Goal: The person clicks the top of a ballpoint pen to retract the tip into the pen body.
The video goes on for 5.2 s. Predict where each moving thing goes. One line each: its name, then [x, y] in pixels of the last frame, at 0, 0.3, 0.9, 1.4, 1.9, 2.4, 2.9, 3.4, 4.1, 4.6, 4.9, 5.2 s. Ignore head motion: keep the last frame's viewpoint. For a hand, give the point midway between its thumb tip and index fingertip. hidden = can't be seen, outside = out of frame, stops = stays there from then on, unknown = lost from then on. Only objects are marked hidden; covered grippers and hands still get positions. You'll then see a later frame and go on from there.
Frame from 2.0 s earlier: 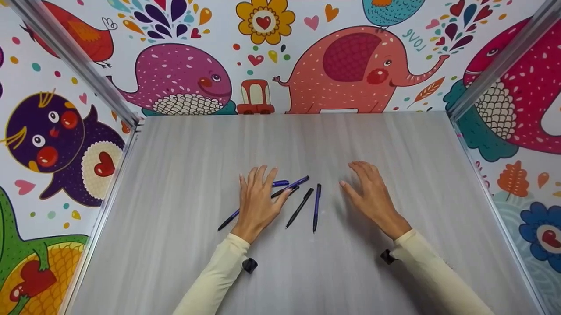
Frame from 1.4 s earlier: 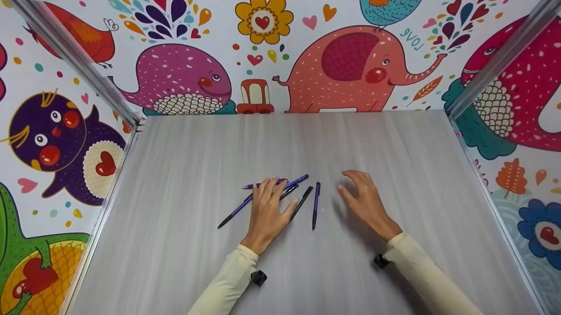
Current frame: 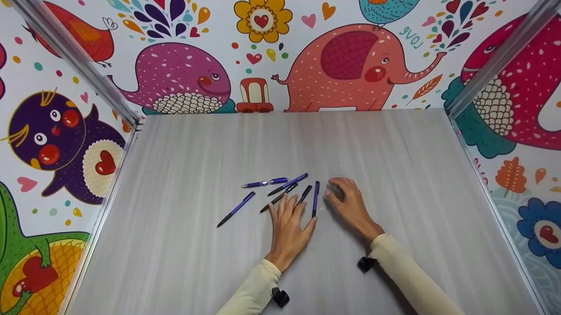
left hand: [311, 216] [312, 216] [315, 218] [314, 218] [315, 218] [315, 214] [320, 212] [319, 211] [323, 215] stops
right hand: [327, 191] [325, 190] [318, 190] [315, 192] [318, 190] [322, 186] [325, 184] [324, 184] [323, 188] [322, 190] stops

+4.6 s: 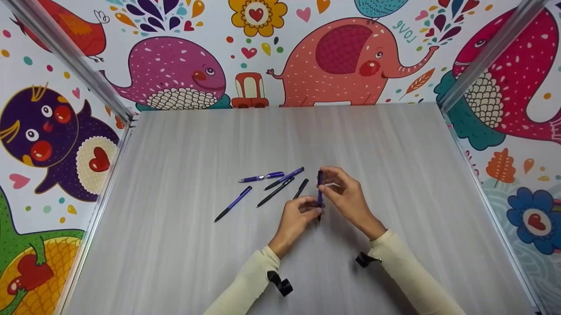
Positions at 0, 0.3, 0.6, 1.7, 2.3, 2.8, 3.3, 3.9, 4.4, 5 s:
blue ballpoint pen: [320, 195] [319, 195] [319, 195] [322, 192] [323, 192] [326, 188] [334, 189] [339, 189] [342, 190] [345, 188]
left hand: [321, 210] [321, 210] [321, 210] [318, 206] [315, 203] [314, 196] [321, 194] [325, 195] [329, 194] [333, 191]
right hand: [318, 182] [317, 185] [318, 185] [334, 179] [342, 184] [349, 188] [356, 192] [360, 193] [362, 194] [367, 193]

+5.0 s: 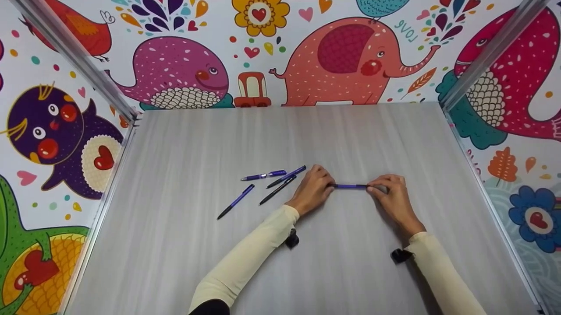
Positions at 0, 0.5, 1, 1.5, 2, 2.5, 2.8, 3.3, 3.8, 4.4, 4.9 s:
left hand: [334, 190] [335, 190] [335, 190] [330, 189] [319, 192] [304, 194] [299, 198] [294, 201] [292, 202] [295, 205] [298, 203]
right hand: [368, 191] [369, 191] [370, 190] [365, 184] [348, 181] [333, 183] [327, 184] [316, 185] [311, 183] [306, 184] [311, 178]

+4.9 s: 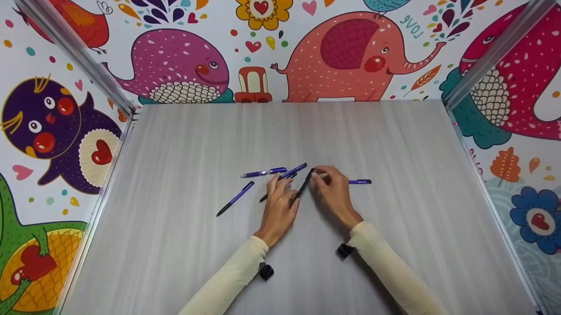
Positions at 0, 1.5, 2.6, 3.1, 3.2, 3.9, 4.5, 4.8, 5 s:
black ballpoint pen: [302, 188] [317, 194] [319, 194] [316, 192] [317, 189] [318, 190] [328, 196] [332, 199] [334, 199]
left hand: [298, 201] [317, 208] [320, 208] [319, 202] [318, 200] [313, 200] [317, 201] [320, 203] [322, 203]
right hand: [312, 176] [316, 181] [317, 185] [317, 181] [319, 179] [339, 185] [352, 198] [355, 202] [356, 203]

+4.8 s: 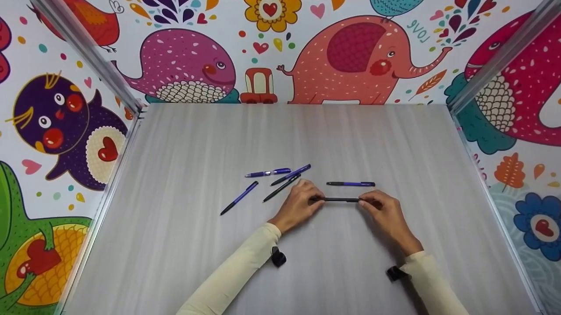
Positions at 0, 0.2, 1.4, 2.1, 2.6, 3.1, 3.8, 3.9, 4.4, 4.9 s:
left hand: [324, 205] [326, 204] [327, 204] [322, 202] [312, 201] [299, 201] [286, 200] [284, 201] [278, 200] [276, 199]
right hand: [359, 205] [360, 205] [361, 206] [355, 200] [344, 195] [334, 193] [323, 187] [321, 187] [312, 184] [304, 181]

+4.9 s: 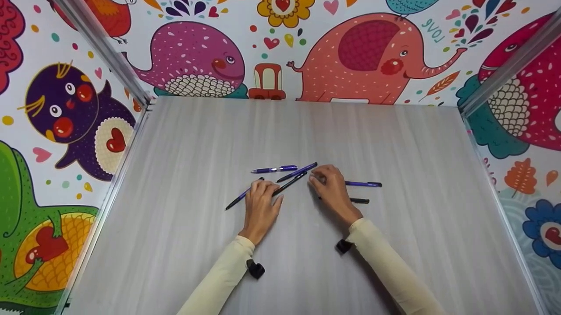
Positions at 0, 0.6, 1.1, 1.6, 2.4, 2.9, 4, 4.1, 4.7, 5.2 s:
black ballpoint pen: [288, 185] [287, 184] [291, 184] [306, 187] [318, 186] [327, 195] [325, 201] stops
left hand: [281, 196] [280, 195] [284, 196] [297, 199] [307, 200] [315, 205] [318, 209] stops
right hand: [310, 179] [306, 179] [307, 177] [314, 172] [316, 172] [313, 176] [317, 180] [318, 180] [319, 181] [325, 180]

